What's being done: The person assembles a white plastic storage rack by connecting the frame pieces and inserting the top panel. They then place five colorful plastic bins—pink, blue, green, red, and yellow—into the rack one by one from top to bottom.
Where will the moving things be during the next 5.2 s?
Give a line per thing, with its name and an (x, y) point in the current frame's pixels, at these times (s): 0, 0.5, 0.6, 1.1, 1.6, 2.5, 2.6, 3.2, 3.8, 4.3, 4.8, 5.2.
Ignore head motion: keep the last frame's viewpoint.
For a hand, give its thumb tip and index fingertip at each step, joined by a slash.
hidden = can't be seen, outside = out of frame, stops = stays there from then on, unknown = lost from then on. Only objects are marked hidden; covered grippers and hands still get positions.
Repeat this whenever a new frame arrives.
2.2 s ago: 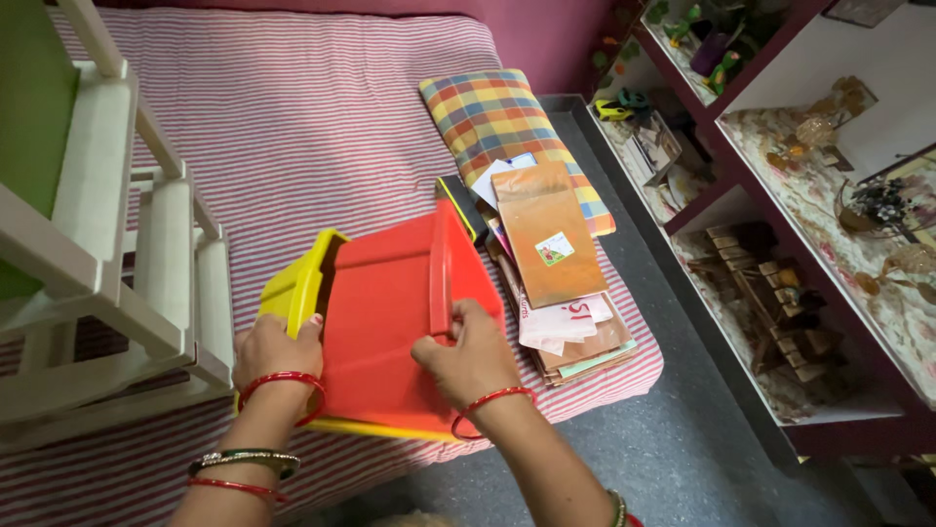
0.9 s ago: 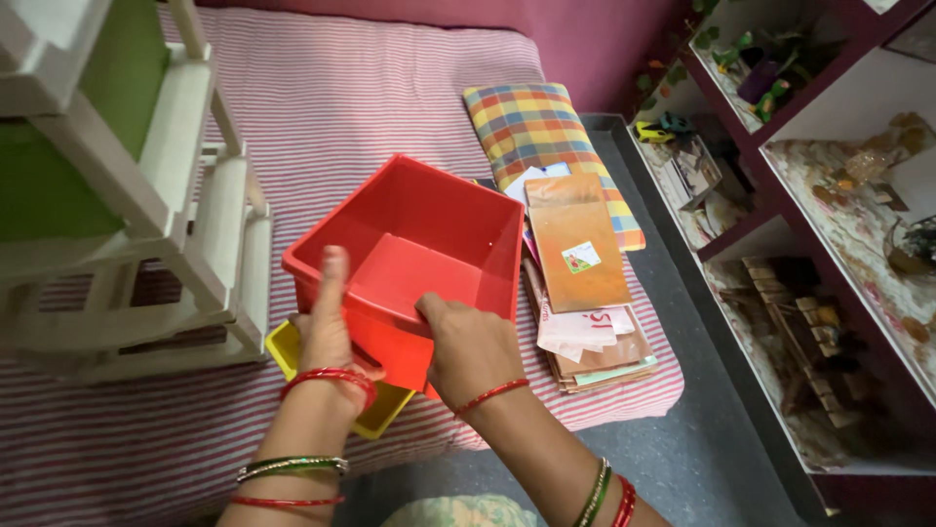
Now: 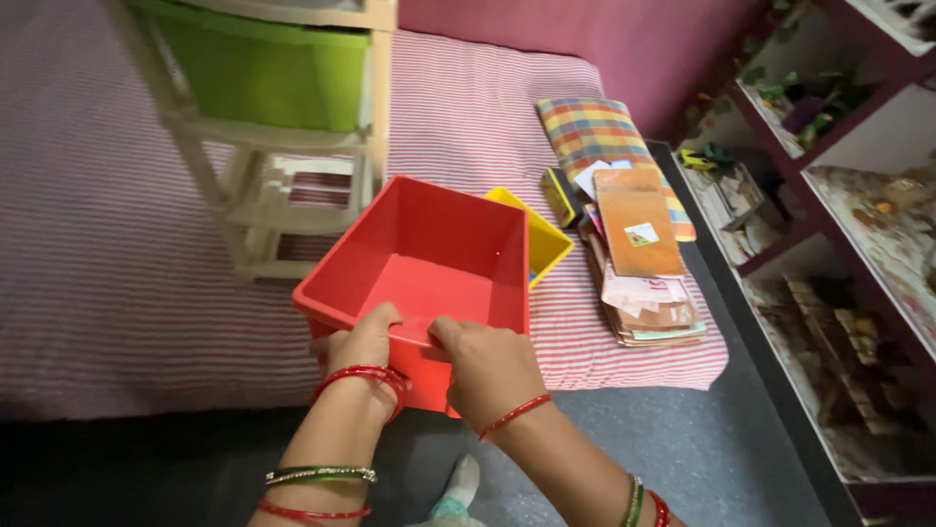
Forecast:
red plastic bin: (421, 285) (286, 346) (268, 340) (243, 302) (233, 274) (257, 231) (260, 221) (277, 192) (280, 195) (295, 179) stops
left hand: (397, 314)/(344, 335) (269, 393)/(205, 406) (251, 397)/(191, 406) (230, 358)/(195, 348) (210, 345)/(186, 338) (247, 279)/(207, 273) (252, 269)/(215, 265) (292, 229)/(270, 220) (287, 230)/(247, 194) (333, 239)/(324, 236) (426, 275)/(422, 265) (453, 298)/(430, 287)
right hand: (457, 365)/(441, 338) (338, 452)/(319, 416) (318, 455)/(302, 420) (296, 402)/(273, 380) (301, 392)/(265, 360) (307, 305)/(277, 284) (315, 299)/(288, 277) (321, 236)/(303, 218) (322, 245)/(307, 203) (346, 249)/(331, 213) (429, 277)/(423, 242) (457, 311)/(454, 276)

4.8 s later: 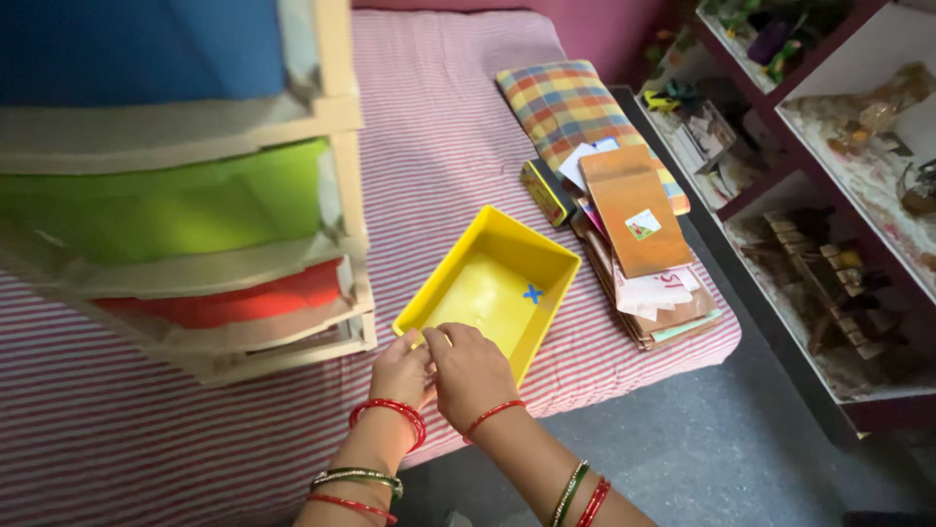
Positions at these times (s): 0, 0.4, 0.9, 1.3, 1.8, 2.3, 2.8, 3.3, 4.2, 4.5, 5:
yellow plastic bin: (490, 297) (490, 297) (475, 306) (475, 305) (473, 323) (407, 429) (330, 461) (324, 430) (339, 454) (320, 429) (312, 418)
left hand: (430, 348)/(419, 328) (463, 363)/(432, 349) (454, 385)/(390, 389) (449, 384)/(442, 381) (452, 392)/(443, 396) outside outside outside outside outside outside/(317, 516)
right hand: (444, 375)/(428, 333) (476, 391)/(464, 349) (461, 411)/(453, 378) (460, 405)/(455, 382) (471, 420)/(465, 401) outside outside outside outside outside outside

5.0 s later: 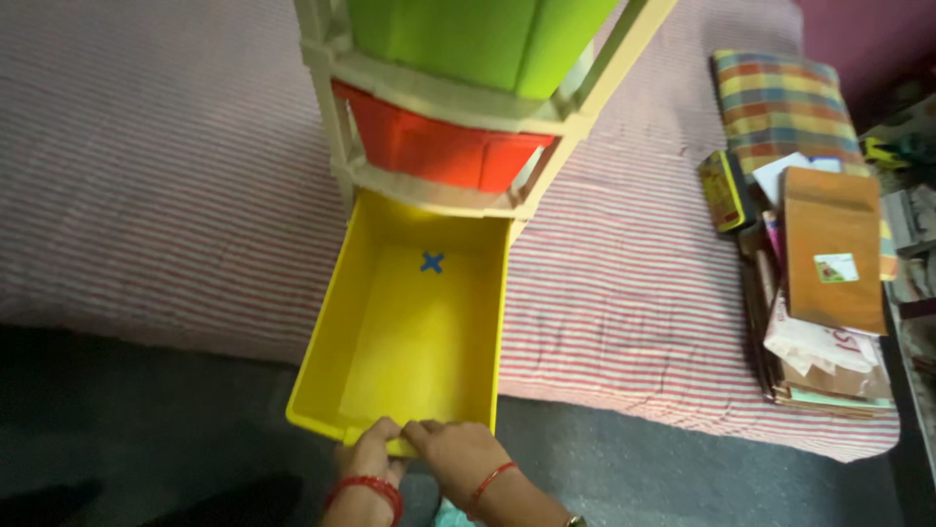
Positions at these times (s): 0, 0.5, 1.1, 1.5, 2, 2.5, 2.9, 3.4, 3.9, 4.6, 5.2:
yellow plastic bin: (409, 319) (413, 325) (413, 334) (411, 318) (422, 253) (425, 217) (425, 214) (424, 222) (436, 247) stops
left hand: (392, 427)/(378, 409) (396, 441)/(378, 418) (388, 435)/(379, 416) (399, 420)/(382, 392) (420, 307)/(416, 301) (418, 245)/(396, 214) (405, 210)/(409, 200) (414, 223)/(407, 205) (407, 101)/outside unknown
right hand: (439, 468)/(415, 441) (434, 473)/(420, 454) (417, 460)/(417, 447) (427, 447)/(418, 419) (465, 314)/(461, 300) (471, 268)/(464, 251) (472, 254)/(459, 223) (483, 261)/(459, 212) (496, 140)/(488, 51) unknown

